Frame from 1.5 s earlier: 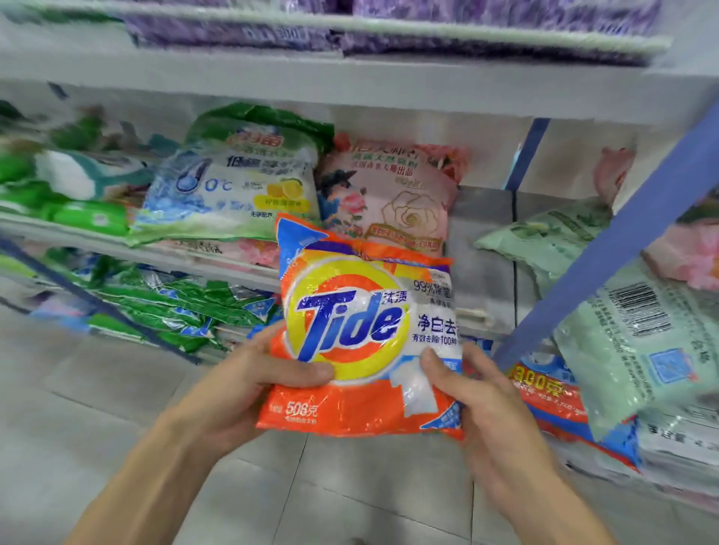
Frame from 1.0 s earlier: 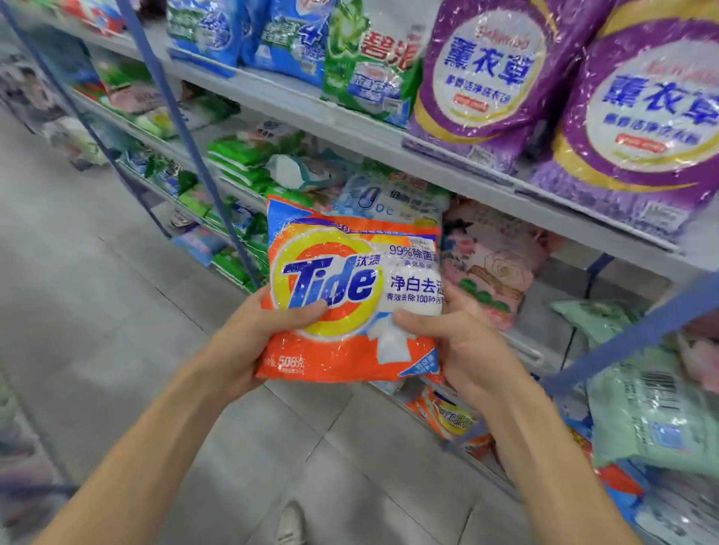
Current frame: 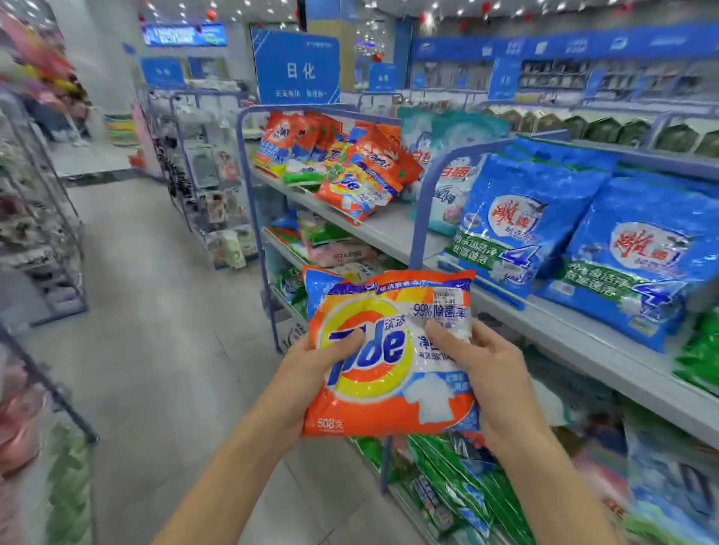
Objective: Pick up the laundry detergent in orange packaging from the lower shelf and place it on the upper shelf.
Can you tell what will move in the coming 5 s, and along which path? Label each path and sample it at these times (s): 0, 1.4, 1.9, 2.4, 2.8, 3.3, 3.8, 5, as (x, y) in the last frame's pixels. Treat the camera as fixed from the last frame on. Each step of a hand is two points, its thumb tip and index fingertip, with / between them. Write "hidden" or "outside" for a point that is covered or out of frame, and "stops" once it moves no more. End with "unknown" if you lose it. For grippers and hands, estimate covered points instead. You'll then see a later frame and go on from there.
orange Tide detergent bag: (390, 354) (385, 202) (405, 226) (400, 219) (397, 212) stops
white, pink and green soap powder bag: (306, 172) (306, 172) (306, 172) (306, 172) (306, 172) (302, 173) (303, 173) (274, 229)
left hand: (370, 339)/(368, 336) (363, 173)/(360, 176) (383, 186)/(386, 184) (351, 182)/(358, 173) (298, 176)/(300, 172) (299, 166)/(286, 170) (299, 155)/(295, 150) (289, 194)/(297, 195)
right hand: (427, 327)/(426, 318) (388, 178)/(393, 178) (412, 205)/(413, 204) (366, 194)/(376, 188) (324, 177)/(332, 170) (301, 171)/(318, 169) (303, 170)/(325, 171) (278, 225)/(281, 226)

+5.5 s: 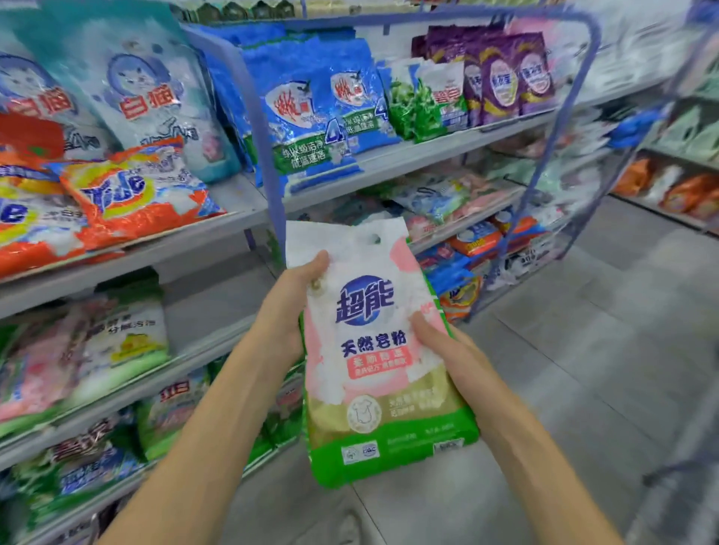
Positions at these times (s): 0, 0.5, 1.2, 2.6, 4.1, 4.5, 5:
white, pink and green soap powder bag: (376, 348) (418, 283) (365, 236) (331, 229) stops
teal White Cat detergent pouch: (369, 217) (369, 217) (369, 217) (359, 224) (416, 260) (407, 255) (280, 265)
left hand: (330, 255)/(345, 259) (377, 234)/(383, 239) (359, 237)/(327, 225) (353, 230)/(353, 221) (441, 273)/(418, 260) (428, 270)/(398, 268) (277, 293)/(256, 286)
right hand: (412, 322)/(395, 320) (437, 262)/(426, 263) (372, 215)/(363, 220) (374, 210)/(378, 217) (446, 256)/(433, 249) (446, 260)/(431, 246) (329, 279)/(308, 259)

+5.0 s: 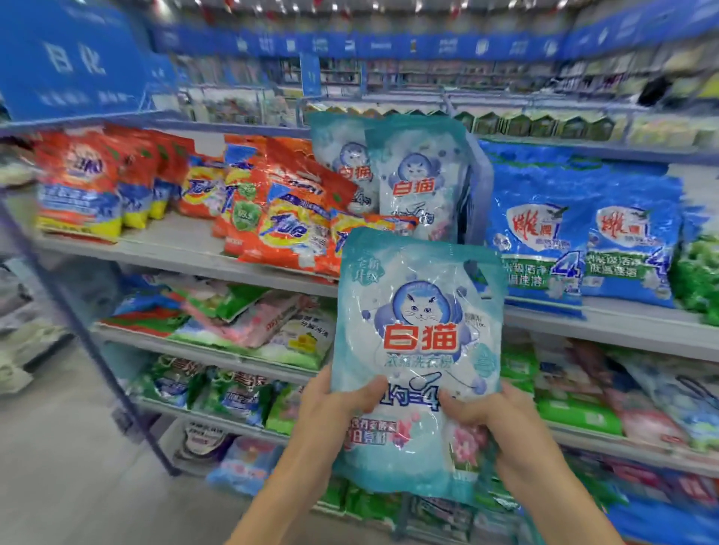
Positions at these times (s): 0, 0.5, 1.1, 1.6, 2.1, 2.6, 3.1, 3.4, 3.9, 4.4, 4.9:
orange Tide detergent bag: (365, 228) (365, 228) (365, 228) (363, 245) (339, 248) (291, 243) (260, 233) (261, 232) (267, 232) stops
orange Tide detergent bag: (292, 230) (292, 230) (292, 230) (292, 230) (292, 230) (217, 215) (188, 213) (197, 219) stops
teal White Cat detergent pouch: (418, 362) (341, 281) (373, 213) (410, 211) (399, 209) (386, 204) (361, 196) (345, 195) (329, 185) (339, 180) (338, 179)
large red OMO detergent bag: (286, 191) (286, 191) (286, 191) (286, 191) (286, 191) (248, 179) (223, 174) stops
left hand: (385, 391)/(377, 371) (327, 295)/(318, 289) (305, 209)/(338, 224) (363, 283)/(382, 258) (327, 278)/(347, 254) (279, 257)/(298, 240) (245, 245)/(268, 228) (256, 244)/(277, 233) (315, 191)/(311, 186) (308, 167)/(317, 169) (335, 202)/(316, 191)
right hand: (440, 416)/(438, 378) (355, 302)/(368, 290) (380, 241)/(399, 232) (410, 239)/(434, 230) (404, 239)/(420, 230) (393, 231)/(406, 223) (366, 222)/(378, 211) (353, 220)/(366, 208) (346, 187)/(353, 185) (374, 175)/(373, 173) (350, 212)/(360, 196)

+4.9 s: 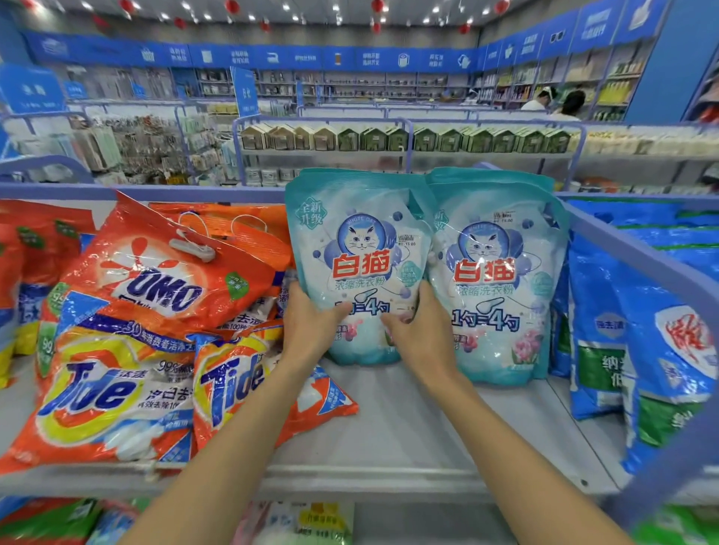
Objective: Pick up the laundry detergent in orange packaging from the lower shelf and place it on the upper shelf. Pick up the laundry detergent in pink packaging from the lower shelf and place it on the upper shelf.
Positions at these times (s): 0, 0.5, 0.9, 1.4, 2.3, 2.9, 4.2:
teal White Cat detergent pouch: (492, 279) (506, 280) (495, 280) (484, 277) (475, 276) stops
white, pink and green soap powder bag: (150, 510) (150, 510) (150, 510) (150, 510) (150, 510) (150, 510) (147, 473)
left hand: (358, 305)/(317, 281) (474, 327)/(450, 318) (464, 338)/(440, 318) (424, 329)/(405, 291) (385, 422)/(381, 391) outside (161, 473)/(160, 491)
right hand: (385, 319)/(398, 292) (494, 328)/(534, 305) (492, 326)/(515, 300) (466, 346)/(521, 309) (448, 426)/(445, 398) outside outside/(238, 542)

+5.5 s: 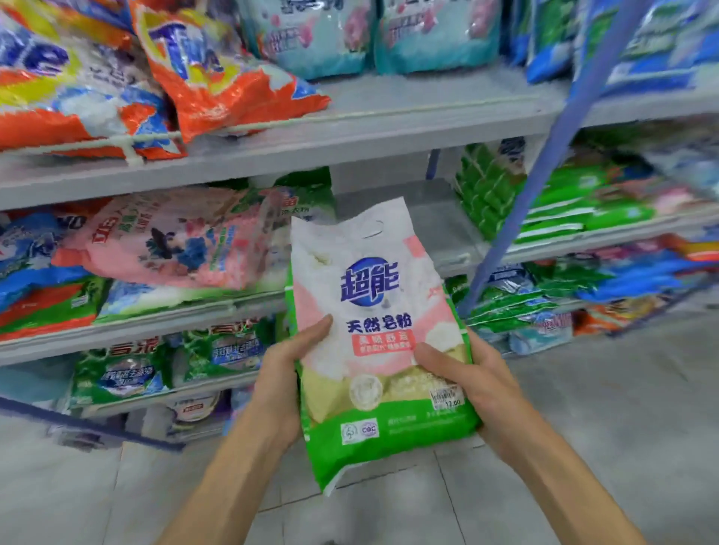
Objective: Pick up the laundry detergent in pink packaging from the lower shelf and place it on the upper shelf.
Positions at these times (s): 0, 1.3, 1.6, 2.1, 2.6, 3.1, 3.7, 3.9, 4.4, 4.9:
white, pink and green soap powder bag: (539, 169) (539, 169) (539, 169) (539, 169) (539, 169) (548, 169) (587, 162) (613, 168) (605, 169) (631, 168)
white, pink and green soap powder bag: (376, 337) outside (693, 204) (610, 174) (623, 176) (644, 200) stops
left hand: (336, 324)/(361, 313) (706, 213)/(665, 212) (675, 207)/(638, 200) (607, 159)/(566, 150) (615, 198)/(608, 179) (567, 162)/(533, 163) (580, 151)/(583, 151) (601, 165)/(596, 161) (600, 180)/(600, 173) (631, 195)/(615, 181)
right hand: (418, 358)/(414, 332) outside outside/(716, 196) (630, 154)/(615, 159) (644, 182)/(645, 191) (585, 147)/(583, 171) (615, 154)/(618, 128) (634, 157)/(623, 154) (632, 161)/(620, 161) (663, 168)/(646, 171)

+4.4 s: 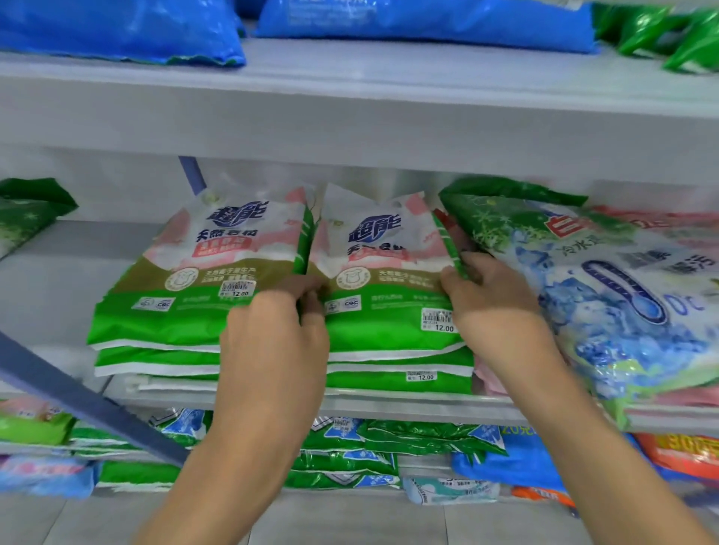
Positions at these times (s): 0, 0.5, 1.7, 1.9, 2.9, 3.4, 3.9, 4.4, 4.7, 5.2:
white, pink and green soap powder bag: (384, 270) (386, 282) (359, 275) (359, 275) hidden hidden hidden hidden hidden hidden
left hand: (307, 291)/(329, 277) (327, 345)/(330, 302) unknown
right hand: (449, 265)/(444, 259) (451, 299)/(456, 292) unknown

